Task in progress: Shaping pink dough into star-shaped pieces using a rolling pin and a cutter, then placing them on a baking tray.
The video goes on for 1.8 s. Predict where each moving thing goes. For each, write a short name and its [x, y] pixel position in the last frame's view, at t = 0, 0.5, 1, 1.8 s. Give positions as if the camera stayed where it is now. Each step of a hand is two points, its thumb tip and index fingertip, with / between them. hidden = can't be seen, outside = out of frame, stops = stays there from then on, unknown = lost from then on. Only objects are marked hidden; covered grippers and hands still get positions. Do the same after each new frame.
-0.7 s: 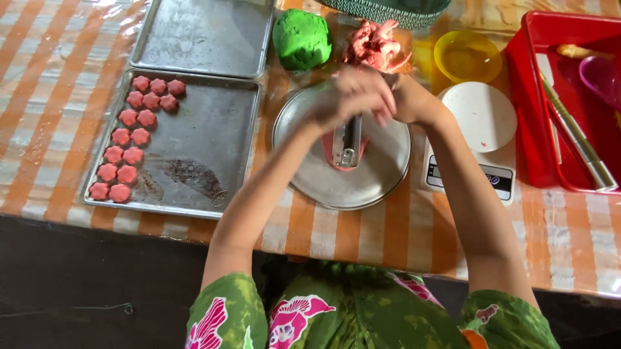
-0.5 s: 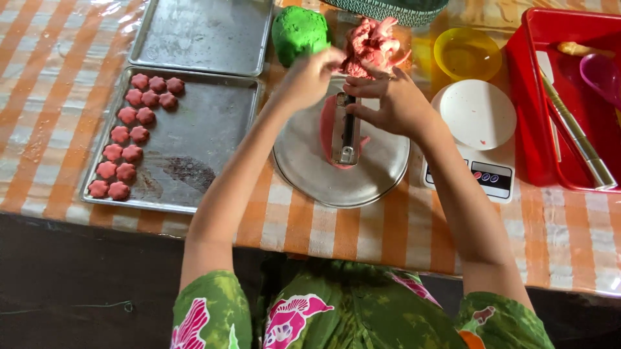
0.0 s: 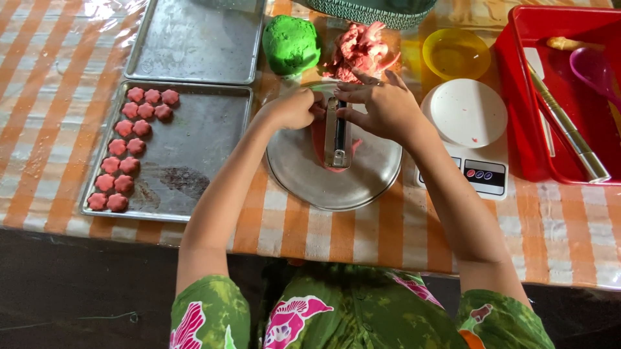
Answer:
strip of pink dough: [319, 138] [316, 182] [456, 155] [372, 39]
left hand: [310, 112]/[307, 113] [281, 182]/[293, 185] [421, 141]/[416, 143] [357, 24]/[353, 24]
right hand: [338, 113]/[337, 97] [340, 113]/[337, 95] [359, 107]/[343, 99] [354, 103]/[332, 97]

